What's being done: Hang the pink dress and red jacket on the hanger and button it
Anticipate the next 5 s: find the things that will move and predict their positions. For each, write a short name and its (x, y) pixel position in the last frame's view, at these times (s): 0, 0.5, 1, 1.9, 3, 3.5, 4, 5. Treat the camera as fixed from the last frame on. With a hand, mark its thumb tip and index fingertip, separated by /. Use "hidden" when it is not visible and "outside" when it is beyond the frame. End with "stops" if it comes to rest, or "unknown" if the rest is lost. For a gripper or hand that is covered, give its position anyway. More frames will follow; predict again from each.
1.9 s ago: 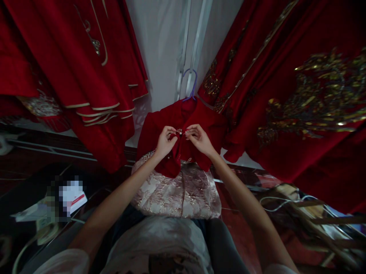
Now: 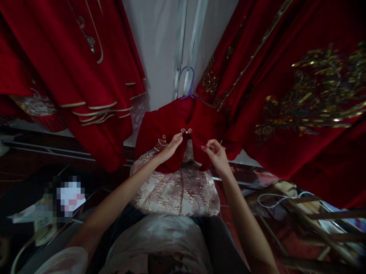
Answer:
left hand: (181, 139)/(184, 136) (163, 143)/(161, 140) (163, 141)/(163, 139) (165, 142)/(165, 140) (171, 160)/(170, 158) (171, 160)/(170, 158) (169, 162)/(169, 159) (170, 163)/(170, 162)
right hand: (202, 147)/(207, 147) (173, 151)/(175, 145) (168, 141)/(167, 138) (168, 139)/(166, 137) (175, 159)/(178, 157) (173, 158)/(175, 157) (172, 158)/(173, 158) (174, 162)/(176, 158)

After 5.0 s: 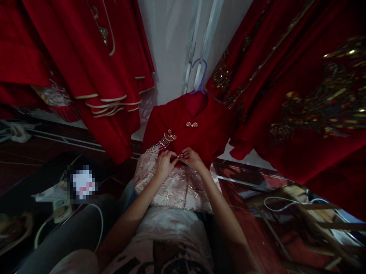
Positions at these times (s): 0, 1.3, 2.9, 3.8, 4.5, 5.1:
red jacket with gold clasps: (187, 132) (189, 132) (191, 134) (194, 114) (147, 145) (148, 147)
pink brocade dress: (178, 187) (178, 187) (178, 187) (182, 171) stops
left hand: (176, 158)/(176, 157) (172, 136)/(174, 135) (198, 126)/(196, 126) (172, 99)/(172, 102) (149, 117)/(146, 121) (180, 124)/(181, 127)
right hand: (181, 158)/(182, 154) (191, 163)/(190, 159) (203, 115)/(202, 112) (224, 109)/(229, 119) (240, 127)/(239, 129) (233, 126)/(232, 128)

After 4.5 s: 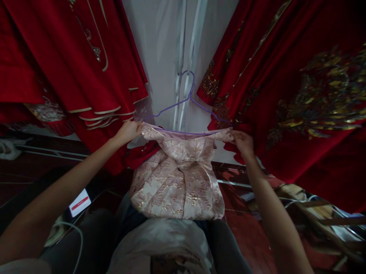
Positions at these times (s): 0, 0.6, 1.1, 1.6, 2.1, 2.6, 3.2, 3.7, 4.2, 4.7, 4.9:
red jacket with gold clasps: (142, 155) (142, 156) (142, 156) (142, 156) (142, 156) (142, 156) (140, 154) (140, 139) (164, 136) (170, 132) (174, 130)
pink brocade dress: (180, 178) (180, 181) (178, 179) (179, 180) (179, 179) (179, 178) (180, 178) (180, 178) (179, 194) stops
left hand: (143, 126)/(140, 130) (174, 131)/(175, 134) (167, 137)/(169, 139) (176, 141)/(178, 143) (147, 121)/(148, 124) (140, 119)/(143, 122) (150, 143)/(148, 140) (147, 106)/(149, 110) (178, 107)/(175, 112) (174, 113)/(173, 116) (174, 113)/(172, 117)
right hand: (232, 131)/(231, 133) (224, 130)/(223, 132) (242, 133)/(240, 133) (228, 119)/(226, 121) (216, 116)/(215, 117) (217, 115)/(217, 115) (216, 115)/(216, 117) (215, 115)/(217, 118) (201, 120)/(207, 127) unknown

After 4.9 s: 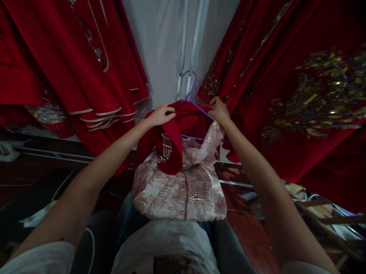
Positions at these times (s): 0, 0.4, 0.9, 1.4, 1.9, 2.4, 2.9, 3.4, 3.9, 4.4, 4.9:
red jacket with gold clasps: (176, 131) (183, 129) (185, 134) (185, 143) (186, 142) (187, 142) stops
left hand: (175, 114)/(174, 117) (176, 117)/(175, 119) (181, 127)/(180, 124) (181, 140)/(183, 134) (182, 138)/(182, 134) (182, 139)/(182, 137) (182, 140)/(183, 138) (186, 142)/(187, 140) (188, 140)/(187, 142) stops
right hand: (210, 112)/(211, 105) (245, 120)/(242, 114) (212, 130)/(216, 128) (188, 133)/(194, 133) (189, 136)/(196, 132) (190, 133)/(195, 131) (187, 140)/(192, 132) (191, 137)/(191, 132) (191, 137)/(191, 134) (191, 139)/(191, 135) (190, 141)/(190, 135)

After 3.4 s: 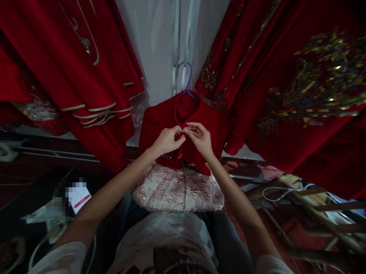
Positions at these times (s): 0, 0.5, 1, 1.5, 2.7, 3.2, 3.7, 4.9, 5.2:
left hand: (183, 136)/(184, 135) (184, 135)/(183, 137) (183, 136)/(183, 136) (183, 136)/(181, 137) (187, 132)/(188, 132) (188, 130)/(188, 133) (185, 131)/(190, 135) (174, 144)/(167, 137) (169, 142)/(167, 137)
right hand: (187, 131)/(187, 125) (187, 131)/(187, 128) (187, 133)/(187, 129) (186, 135)/(186, 129) (189, 131)/(191, 122) (193, 145)/(196, 138) (184, 148)/(187, 145) (175, 147)/(178, 147) (175, 146)/(178, 141)

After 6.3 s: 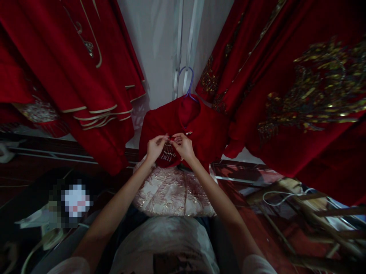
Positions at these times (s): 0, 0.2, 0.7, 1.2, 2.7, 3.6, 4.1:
left hand: (166, 137)/(168, 137) (166, 136)/(168, 137) (169, 142)/(170, 138) (167, 140)/(169, 138) (176, 158)/(172, 155) (175, 161)/(178, 156) (175, 158)/(176, 157)
right hand: (172, 141)/(173, 137) (172, 142)/(173, 138) (173, 139)/(173, 136) (173, 139)/(171, 138) (188, 168)/(188, 161) (185, 151)/(184, 149) (183, 155)/(181, 152)

